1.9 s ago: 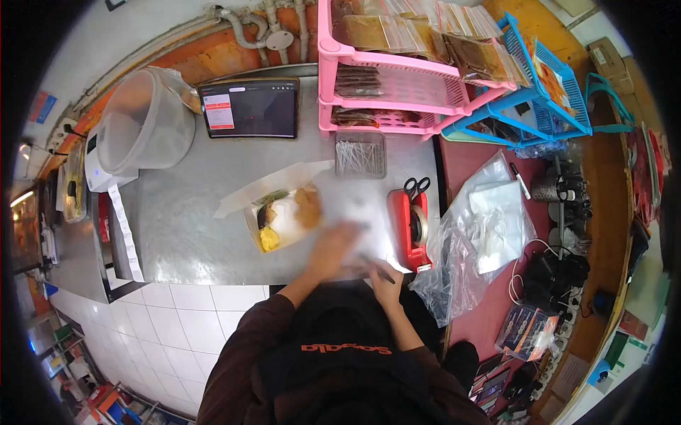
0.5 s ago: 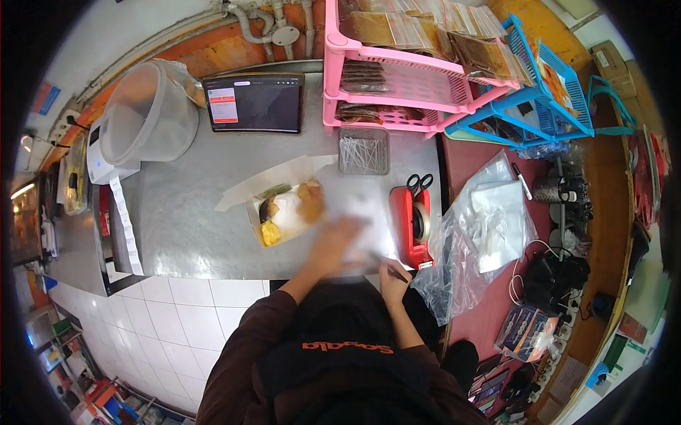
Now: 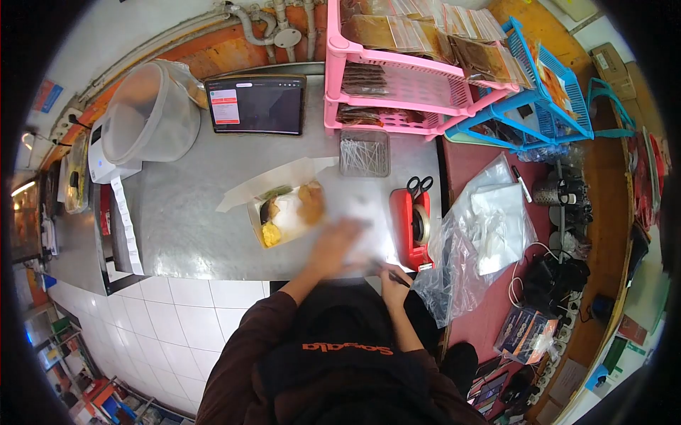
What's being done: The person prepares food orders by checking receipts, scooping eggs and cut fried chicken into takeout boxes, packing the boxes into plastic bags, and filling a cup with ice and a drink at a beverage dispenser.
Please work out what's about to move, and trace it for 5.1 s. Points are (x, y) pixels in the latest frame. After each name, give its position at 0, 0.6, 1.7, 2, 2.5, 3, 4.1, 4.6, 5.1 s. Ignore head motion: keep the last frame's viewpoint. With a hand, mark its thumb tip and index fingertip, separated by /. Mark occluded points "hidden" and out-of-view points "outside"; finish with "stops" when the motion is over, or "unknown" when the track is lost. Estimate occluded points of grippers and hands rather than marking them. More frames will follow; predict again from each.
orange takeout box: (286, 212) (286, 212) (296, 211) (300, 211) (299, 216) (297, 221) (254, 206) stops
black pen: (394, 275) (430, 189) hidden hidden hidden hidden hidden hidden hidden
paper receipt: hidden (366, 205) (374, 224) stops
right hand: (383, 268)/(383, 264) (408, 194)/(438, 189) (330, 216)/(331, 207) (338, 213)/(342, 199) (330, 210)/(326, 207) (315, 245)/(298, 210) (120, 220)/(130, 207) (120, 215)/(118, 212) (120, 226)/(123, 226)

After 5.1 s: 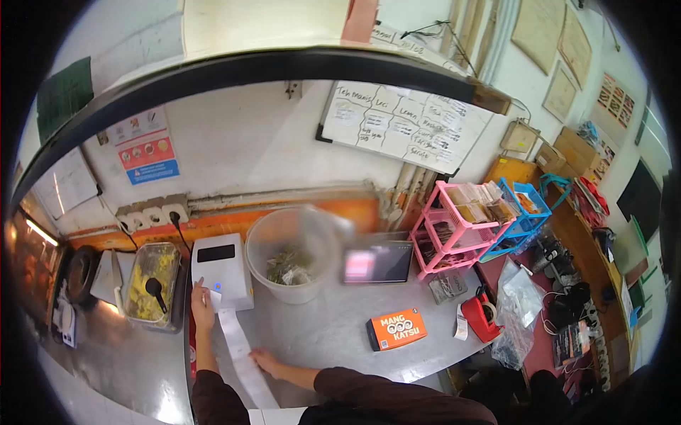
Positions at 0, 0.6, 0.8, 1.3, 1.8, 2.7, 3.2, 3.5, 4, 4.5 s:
orange takeout box: (397, 329) (397, 329) (397, 329) (397, 329) (397, 329) (397, 329) (397, 329) (397, 329) (397, 329) (416, 325)
long white label strip: (243, 359) (230, 337) (265, 362) (419, 346) (336, 389) (302, 327) (417, 412) (361, 378) (453, 374) hidden
left hand: (205, 290)/(205, 290) (213, 291)/(205, 280) (210, 290)/(203, 280) (333, 400)/(342, 397) (312, 353)/(319, 355) (242, 215)/(257, 207) (388, 377)/(376, 383) (338, 323)/(343, 325) (377, 320)/(380, 320) (461, 304)/(456, 305)
right hand: (246, 354)/(246, 356) (228, 365)/(221, 365) (257, 334)/(249, 335) (439, 302)/(439, 298) (330, 394)/(321, 395) (313, 414)/(305, 406) (383, 389)/(368, 376) (372, 398)/(360, 380) (448, 416)/(441, 410) (501, 351)/(499, 349)

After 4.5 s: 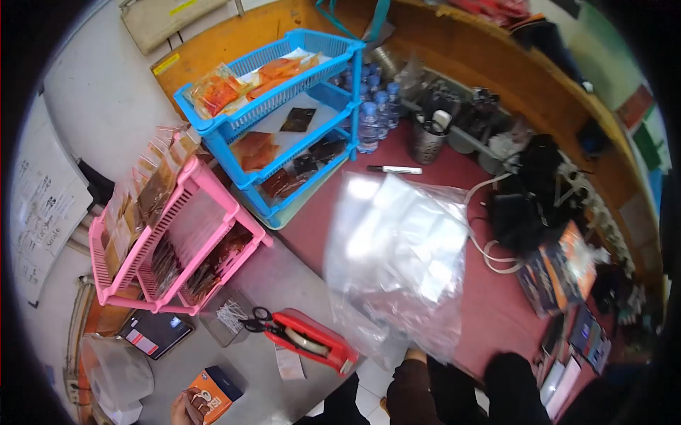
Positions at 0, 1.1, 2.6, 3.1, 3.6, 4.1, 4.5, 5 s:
orange takeout box: (213, 394) (200, 407) (200, 407) (200, 407) (200, 407) (206, 402) (205, 405) (211, 399)
paper receipt: (289, 362) (289, 362) (289, 362) (291, 357) (212, 403) (219, 398) (217, 401) (223, 396)
left hand: (193, 399)/(201, 390) outside (227, 420)/(226, 410) (279, 346)/(264, 339) (219, 408)/(214, 400) (223, 407)/(207, 391) (220, 419)/(201, 397) (228, 414)/(206, 391)
right hand: (430, 310)/(426, 305) outside (337, 350)/(340, 342) (367, 388)/(364, 382) (373, 373)/(378, 369) (216, 392)/(221, 383) (221, 399)/(225, 391) (224, 395)/(230, 386)

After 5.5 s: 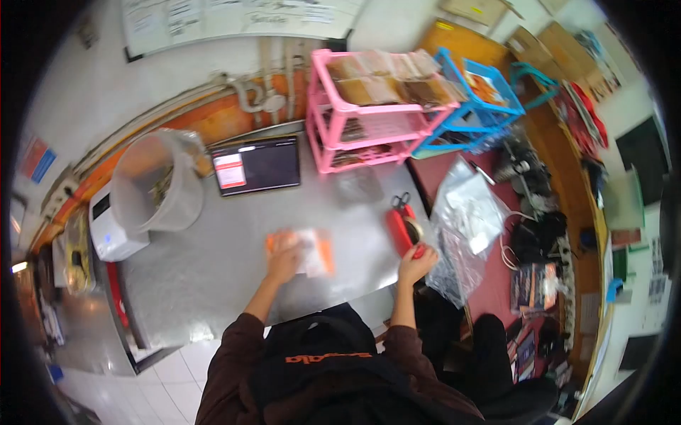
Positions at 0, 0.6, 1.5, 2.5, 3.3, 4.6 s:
orange takeout box: (299, 252) (300, 253) (300, 253) (339, 238) stops
paper receipt: (310, 252) (308, 253) (308, 253) (352, 235) stops
clear plastic bag: hidden hidden hidden (499, 222) (417, 254) (511, 215)
left hand: (306, 258)/(306, 239) (310, 272)/(309, 242) (307, 270)/(298, 240) (482, 239)/(479, 206) (408, 290)/(396, 259) (478, 210)/(483, 202)
right hand: (416, 245)/(419, 244) (452, 256)/(452, 258) (336, 280)/(342, 265) (518, 230)/(520, 228) (494, 214)/(484, 225) (536, 214)/(537, 216)

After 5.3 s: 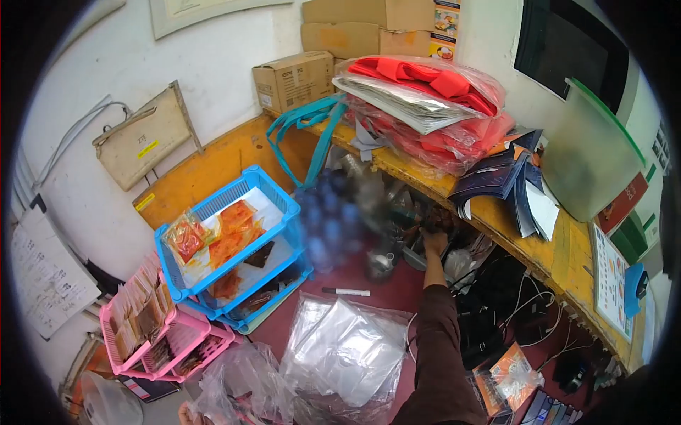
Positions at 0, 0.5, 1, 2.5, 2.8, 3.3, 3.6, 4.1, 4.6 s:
clear plastic bag: (243, 388) outside outside outside hidden hidden outside outside outside
wrapped dark plastic spoon: (435, 223) (271, 389) outside outside hidden outside outside hidden hidden
left hand: (198, 412)/(193, 403) outside outside unknown
right hand: (426, 226)/(433, 229) (259, 399)/(268, 387) outside outside outside unknown

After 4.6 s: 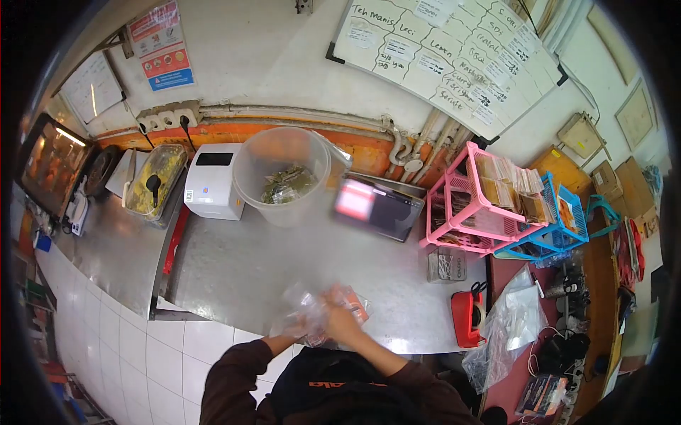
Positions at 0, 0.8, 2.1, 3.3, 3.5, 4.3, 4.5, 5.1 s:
orange takeout box: (338, 309) (326, 301) (318, 292) (333, 306) (334, 306) (331, 300) stops
paper receipt: hidden hidden (324, 288) hidden hidden (345, 298) stops
clear plastic bag: (317, 316) (330, 327) (319, 309) (331, 309) (330, 307) (326, 317) stops
thin white cable tie: hidden hidden (447, 247) (372, 308) (371, 315) hidden hidden hidden
left hand: (332, 329)/(339, 319) (336, 320)/(335, 318) (316, 300)/(311, 299) (330, 309)/(330, 309) (327, 309)/(327, 306) (328, 315)/(327, 311) stops
right hand: (324, 324)/(326, 302) (323, 285)/(320, 279) (440, 247)/(443, 240) (363, 309)/(362, 309) (368, 321)/(366, 320) (337, 315)/(339, 314) (341, 315)/(343, 313) (345, 312)/(345, 309)

